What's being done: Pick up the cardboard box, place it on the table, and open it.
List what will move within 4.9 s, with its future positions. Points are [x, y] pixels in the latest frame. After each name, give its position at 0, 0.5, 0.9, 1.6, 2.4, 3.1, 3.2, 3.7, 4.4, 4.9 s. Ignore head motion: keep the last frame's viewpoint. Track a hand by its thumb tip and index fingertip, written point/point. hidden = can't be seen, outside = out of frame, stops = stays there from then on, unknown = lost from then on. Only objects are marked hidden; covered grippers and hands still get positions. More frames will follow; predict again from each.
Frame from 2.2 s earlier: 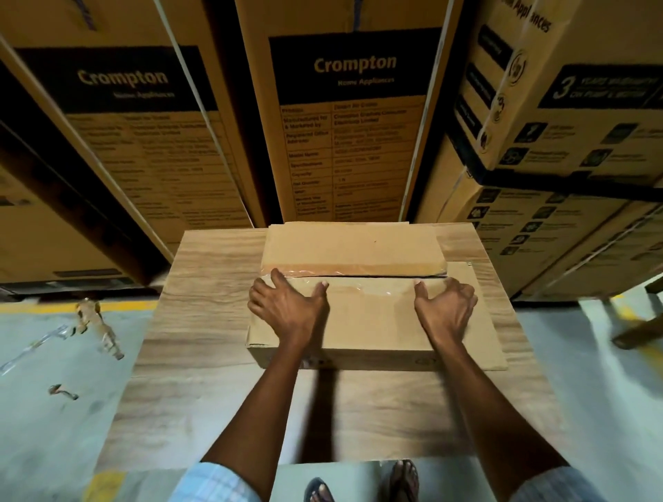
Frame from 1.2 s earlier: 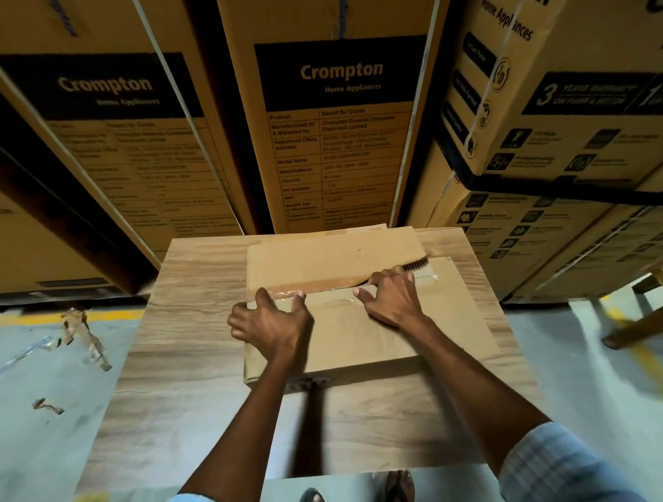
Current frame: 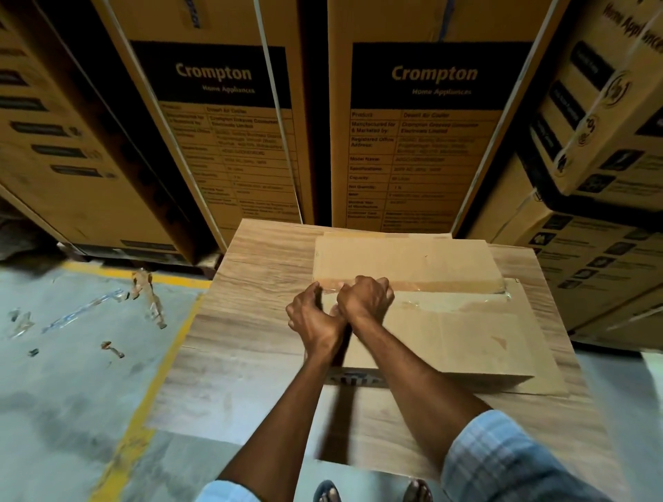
cardboard box with white labels and clear tape: [420, 308] [429, 305] [403, 287] [405, 280] [399, 286] [395, 286] [398, 285] [405, 285] stops
left hand: [338, 307]/[317, 286] [376, 319]/[342, 306] [387, 329]/[340, 326] [410, 342]/[351, 342] [375, 361]/[369, 287] [383, 352]/[374, 280] [383, 351]/[376, 280] [378, 349]/[380, 284] [360, 361]/[383, 289] [382, 316]/[392, 305]
right hand: [345, 282]/[352, 287] [379, 304]/[370, 304] [379, 301]/[372, 306] [391, 306]/[389, 314] [401, 320]/[396, 318] [399, 327]/[396, 319] [389, 334]/[393, 326] [370, 358]/[375, 355] [354, 416]/[369, 393] [398, 329]/[411, 318]

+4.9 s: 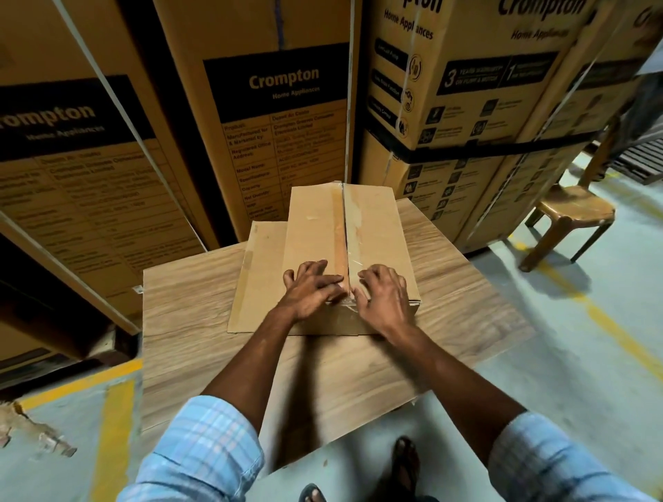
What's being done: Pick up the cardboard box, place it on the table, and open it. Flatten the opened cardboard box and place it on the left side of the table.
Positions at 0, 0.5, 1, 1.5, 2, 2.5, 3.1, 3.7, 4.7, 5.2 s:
cardboard box with white labels and clear tape: [345, 257] [349, 256] [374, 255] [373, 254] [367, 252] [363, 247] [360, 255] [364, 249] [389, 233] [393, 246]
left hand: [340, 287]/[341, 275] [345, 302]/[337, 276] [375, 306]/[352, 297] [374, 301]/[356, 282] [354, 292]/[353, 282] [353, 287]/[354, 283] [321, 281]/[288, 248] [355, 268]/[317, 239] [375, 221]/[348, 221] [339, 263]/[297, 226]
right hand: [358, 289]/[362, 276] [344, 301]/[367, 275] [393, 289]/[392, 270] [399, 309]/[412, 278] [450, 275]/[449, 272] [375, 272]/[387, 254] [389, 243]/[380, 219] [437, 245]/[445, 236] [445, 240]/[443, 236] [486, 236]/[478, 232]

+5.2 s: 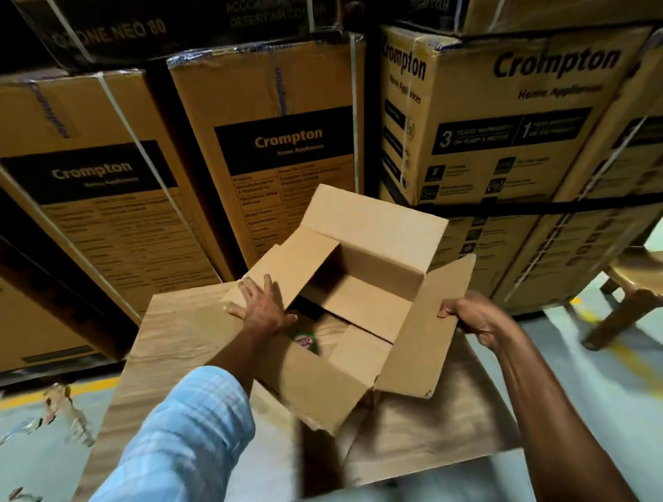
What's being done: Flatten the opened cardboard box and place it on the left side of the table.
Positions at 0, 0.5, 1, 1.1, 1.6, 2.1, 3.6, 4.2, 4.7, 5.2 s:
cardboard box with white labels and clear tape: [347, 311] [330, 289] [329, 354] [327, 368] [295, 392] [300, 394] [317, 356] [251, 363] [206, 395] [170, 407]
left hand: [297, 319]/[264, 276] [236, 255]/[233, 264] [251, 367]/[230, 350] [251, 372]/[220, 359] [160, 357]/[179, 298] [213, 445]/[236, 399] [248, 385]/[193, 392] [179, 428]/[166, 485] [203, 470]/outside [181, 443]/[147, 429]
right hand: [444, 315]/[438, 309] [433, 256]/[435, 245] [435, 317]/[435, 293] [439, 331]/[435, 312] [446, 373]/[435, 340] [420, 407]/[385, 369] [436, 338]/[462, 351] [312, 329]/[339, 310] [254, 399]/[287, 367] [243, 429]/[266, 404]

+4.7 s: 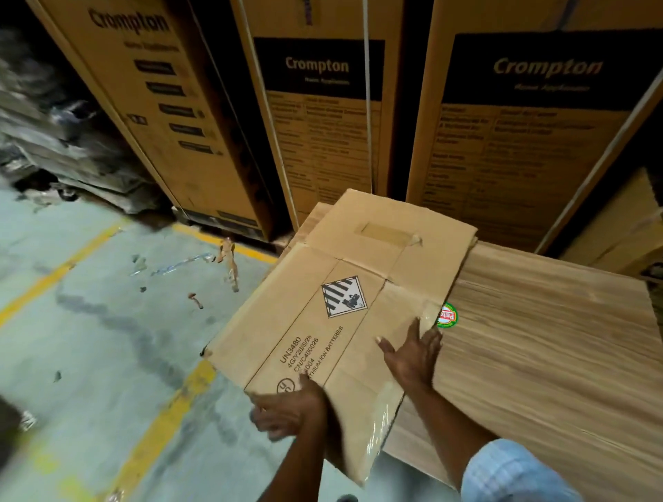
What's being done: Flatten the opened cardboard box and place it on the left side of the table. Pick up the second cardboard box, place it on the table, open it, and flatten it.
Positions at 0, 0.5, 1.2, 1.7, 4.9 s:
cardboard box with white labels and clear tape: [347, 316] [321, 311] [315, 307] stops
left hand: [319, 372]/[274, 387] [310, 339]/[287, 311] [446, 441]/[438, 416] unknown
right hand: [377, 340]/[417, 328] [359, 360]/[385, 350] [473, 477]/[485, 472] unknown

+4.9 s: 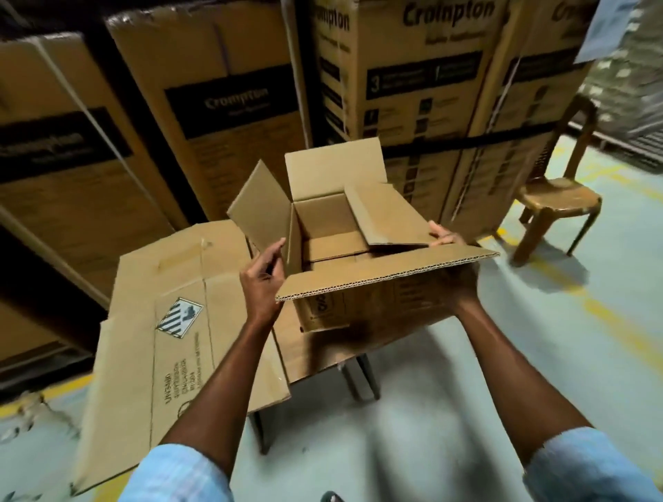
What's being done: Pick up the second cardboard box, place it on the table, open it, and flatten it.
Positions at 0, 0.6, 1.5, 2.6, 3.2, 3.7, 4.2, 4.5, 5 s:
cardboard box with brown tape: [357, 248] [336, 236] [360, 228] [333, 212] [373, 222] [371, 247] [371, 249] [367, 249] [364, 247]
left hand: [276, 263]/[280, 242] [306, 301]/[308, 290] [320, 299]/[323, 297] [341, 210]/[339, 228] unknown
right hand: [428, 251]/[425, 243] [376, 259]/[384, 232] [413, 146]/[414, 143] [377, 211]/[377, 210] [316, 286]/[301, 262] [379, 260]/[372, 248] [366, 204]/[358, 205] [362, 196]/[360, 195] [362, 192]/[356, 189]

